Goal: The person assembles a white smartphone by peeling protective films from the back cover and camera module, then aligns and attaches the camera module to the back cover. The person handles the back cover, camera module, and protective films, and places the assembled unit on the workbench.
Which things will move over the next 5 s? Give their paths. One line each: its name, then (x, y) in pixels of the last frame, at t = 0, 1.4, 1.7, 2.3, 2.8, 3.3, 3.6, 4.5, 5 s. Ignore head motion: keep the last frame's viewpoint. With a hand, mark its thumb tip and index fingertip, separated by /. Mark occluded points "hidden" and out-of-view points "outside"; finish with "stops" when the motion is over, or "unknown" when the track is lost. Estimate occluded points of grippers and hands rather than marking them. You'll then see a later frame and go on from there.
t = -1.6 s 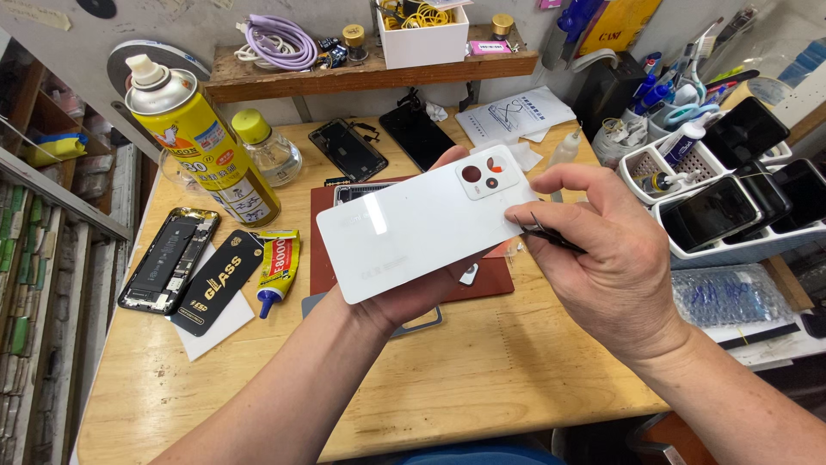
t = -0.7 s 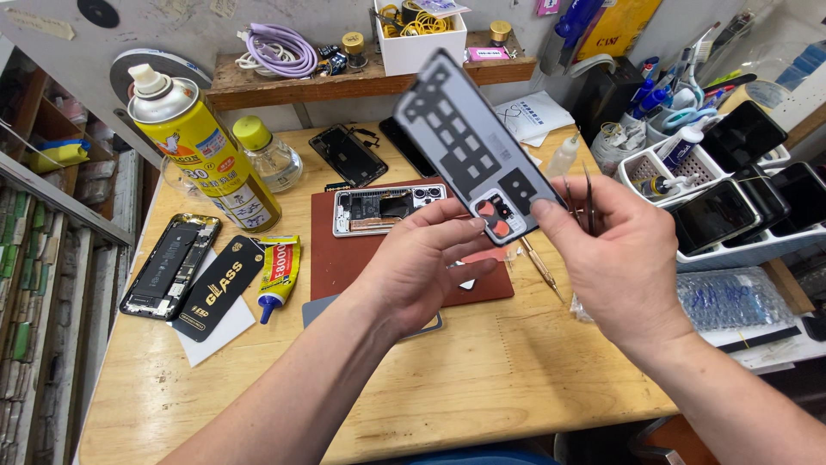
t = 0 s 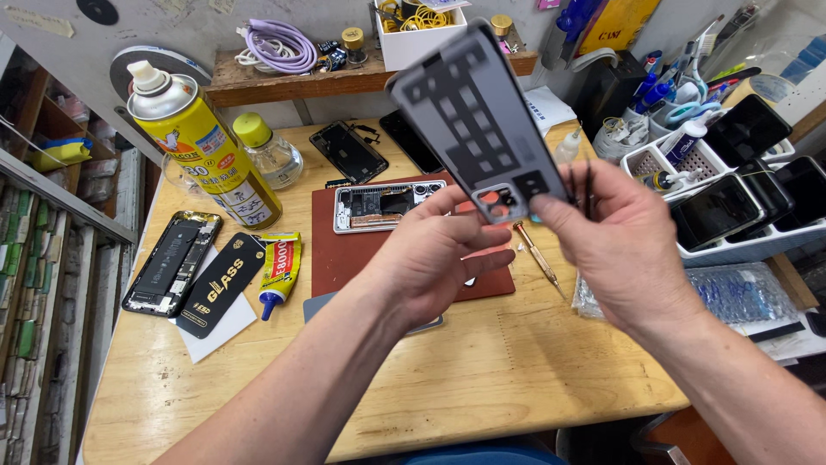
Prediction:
white back cover with black inner padding: (475, 127) (510, 265) (508, 264) (505, 272) (499, 266) (496, 258) (495, 257) (500, 250) (500, 250)
white camera frame with open holes: (498, 203) (492, 195) (485, 195) (497, 196) (493, 195) (490, 189) (491, 187) (497, 181) (496, 182)
black tweezers: (585, 198) (567, 195) (557, 190) (568, 183) (563, 186) (554, 183) (556, 181) (562, 174) (561, 175)
left hand: (494, 228)/(495, 198) (497, 210)/(511, 205) (496, 207)/(506, 200) (508, 212)/(505, 192) (501, 219)/(505, 190) (496, 206)/(504, 187) (497, 211)/(505, 189) (486, 207)/(503, 173) (487, 196)/(501, 173)
right hand: (539, 198)/(540, 189) (522, 208)/(525, 189) (511, 208)/(509, 188) (515, 199)/(516, 191) (513, 197)/(514, 186) (501, 209)/(508, 176) (502, 207)/(511, 179) (500, 201)/(519, 171) (500, 200)/(520, 173)

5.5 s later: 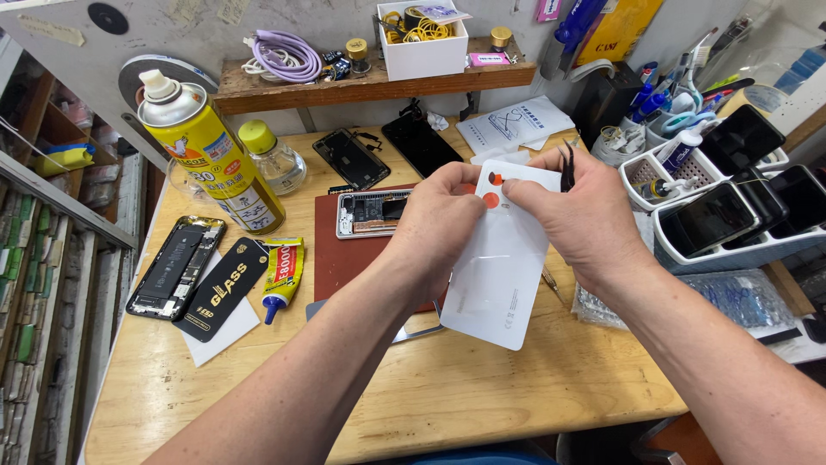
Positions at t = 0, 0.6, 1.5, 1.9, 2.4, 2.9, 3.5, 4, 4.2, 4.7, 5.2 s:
white back cover with black inner padding: (499, 254) (500, 252) (502, 239) (504, 243) (504, 256) (503, 255) (513, 250) (511, 236) (507, 234) (495, 231) (565, 243)
white camera frame with open holes: (499, 190) (500, 189) (509, 181) (512, 185) (507, 195) (505, 196) hidden hidden hidden hidden (463, 168)
black tweezers: (568, 178) (571, 175) (580, 168) (582, 171) (576, 178) (572, 178) (591, 168) (589, 180) (580, 192) (575, 193) (567, 185)
left hand: (487, 203)/(495, 181) (489, 203)/(495, 177) (499, 165)/(507, 156) (504, 168)/(511, 156) (500, 175)/(508, 166) (497, 179)/(503, 170) (483, 164)/(484, 145) (494, 172)/(523, 181) (488, 166)/(519, 176) (473, 164)/(505, 170) (440, 153)/(451, 168)
right hand: (509, 186)/(525, 177) (510, 185)/(524, 177) (521, 171)/(527, 161) (524, 176)/(529, 164) (518, 178)/(522, 172) (516, 180)/(521, 176) (529, 170)/(536, 163) (548, 149)/(537, 144) (544, 146)/(523, 135) (538, 153)/(531, 150) (524, 166)/(517, 170)

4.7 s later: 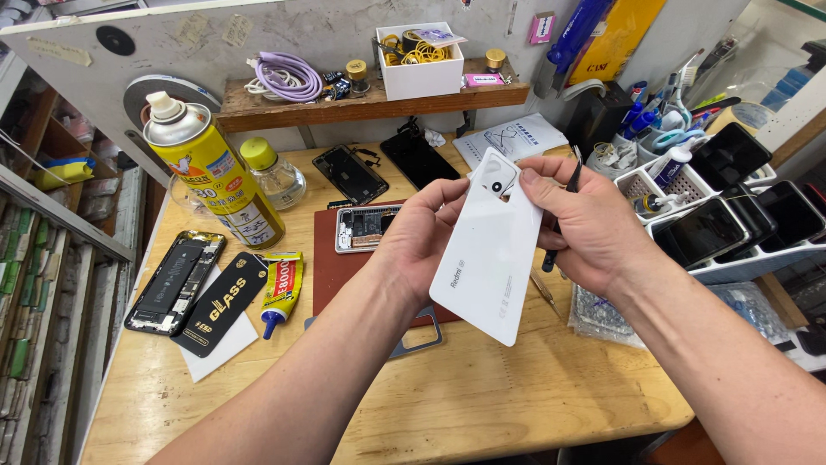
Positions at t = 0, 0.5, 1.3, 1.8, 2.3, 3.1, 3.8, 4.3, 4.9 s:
white back cover with black inner padding: (488, 247) (556, 258) (615, 249) (593, 114) (528, 138) (513, 147) stops
white camera frame with open holes: hidden (455, 186) (397, 210) (396, 211) (409, 194) (426, 225) (430, 211) (427, 218) (430, 220)
black tweezers: (564, 211) (555, 202) (680, 199) (678, 133) hidden hidden hidden hidden hidden
left hand: (465, 182)/(496, 188) (433, 171)/(444, 185) (375, 205)/(394, 219) (376, 206)/(394, 219) (387, 195)/(408, 208) (409, 216)/(418, 234) (396, 224)/(387, 235) (421, 233)/(419, 213) (424, 230)/(419, 212)
right hand: (527, 172)/(521, 169) (515, 184)/(508, 188) (640, 196)/(646, 199) (653, 98)/(656, 108) (578, 122)/(580, 134) (500, 231)/(498, 184) (444, 225)/(440, 202) (443, 231)/(436, 209) (443, 229)/(440, 212)

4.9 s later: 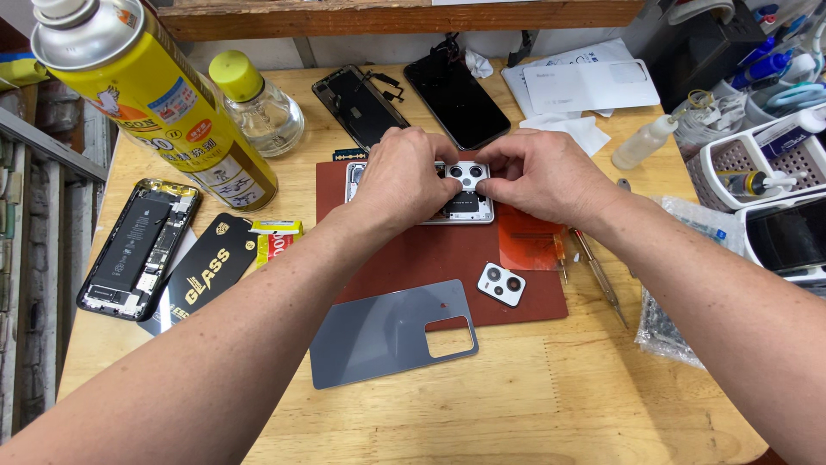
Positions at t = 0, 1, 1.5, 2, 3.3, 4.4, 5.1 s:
white back cover with plain gray inside: (394, 333) (394, 333) (394, 333) (394, 333) (394, 334) (424, 195) (425, 199)
opened white smartphone body: (419, 194) (419, 194) (418, 192) (421, 192) (420, 215) stops
left hand: (455, 188)/(451, 163) (455, 186)/(449, 168) (455, 188)/(451, 169) (455, 189)/(450, 168) (402, 392)/(410, 291) (417, 232)/(410, 170) (420, 238)/(409, 188)
right hand: (480, 189)/(477, 165) (478, 191)/(476, 167) (502, 173)/(489, 149) (483, 183)/(481, 163) (503, 292)/(499, 246) (486, 184)/(491, 180) (486, 190)/(492, 181)

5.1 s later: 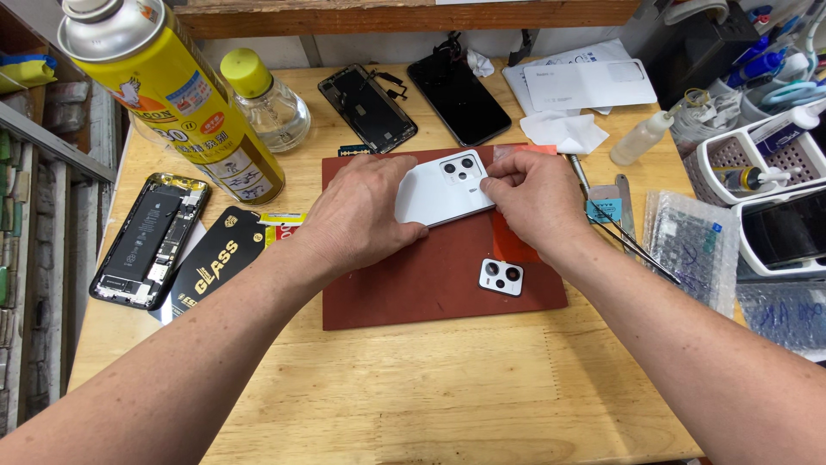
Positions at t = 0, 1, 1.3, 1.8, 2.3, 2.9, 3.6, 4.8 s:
white back cover with plain gray inside: (426, 192) (446, 180) (448, 187) (461, 226) (468, 227) (479, 237) (482, 235) (353, 147)
left hand: (420, 232)/(409, 183) (445, 199)/(421, 125) (386, 147)/(429, 166) (420, 227)/(452, 214) (429, 230)/(469, 216) (441, 241)/(486, 230) (444, 238)/(488, 228) (322, 188)/(359, 160)
right hand: (485, 184)/(491, 177) (519, 157)/(501, 143) (542, 147)/(519, 132) (560, 177)/(522, 150) (580, 171)/(537, 149) (589, 177)/(548, 154) (594, 177)/(552, 152) (626, 167)/(591, 169)

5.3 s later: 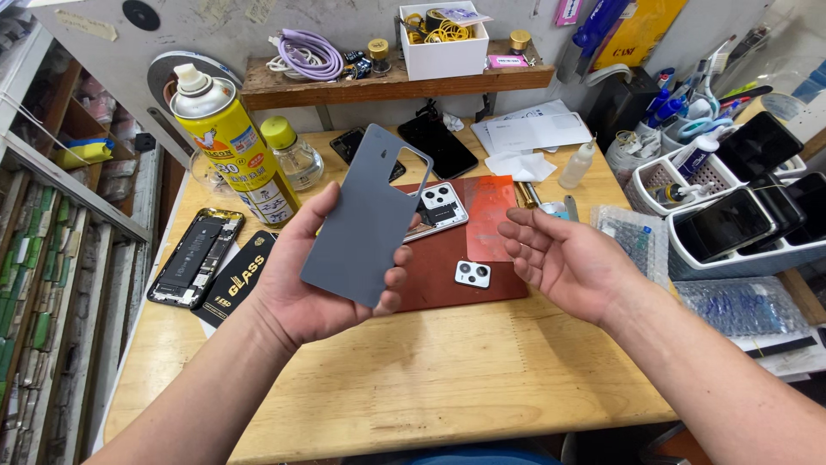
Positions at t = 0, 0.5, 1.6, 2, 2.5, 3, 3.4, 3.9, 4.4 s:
white back cover with plain gray inside: (366, 217) (384, 225) (492, 217) (491, 224) (466, 279) (338, 200) (358, 224) (385, 264) (413, 281)
black tweezers: hidden hidden hidden hidden (581, 247) (581, 247) (581, 247) (581, 247) (564, 243)
left hand: (332, 185)/(406, 217) (352, 191)/(417, 216) (422, 224)/(455, 232) (436, 251)/(456, 239) (435, 279)/(444, 266) (313, 215)/(319, 192) (328, 230)/(339, 213) (357, 259)/(369, 248) (386, 273)/(393, 261)
right hand: (538, 213)/(513, 215) (544, 190)/(513, 194) (536, 202)/(519, 200) (536, 208)/(517, 205) (506, 261)/(490, 258) (518, 278)/(518, 265) (478, 305)/(486, 264) (498, 280)/(503, 258) (540, 264)/(539, 252)

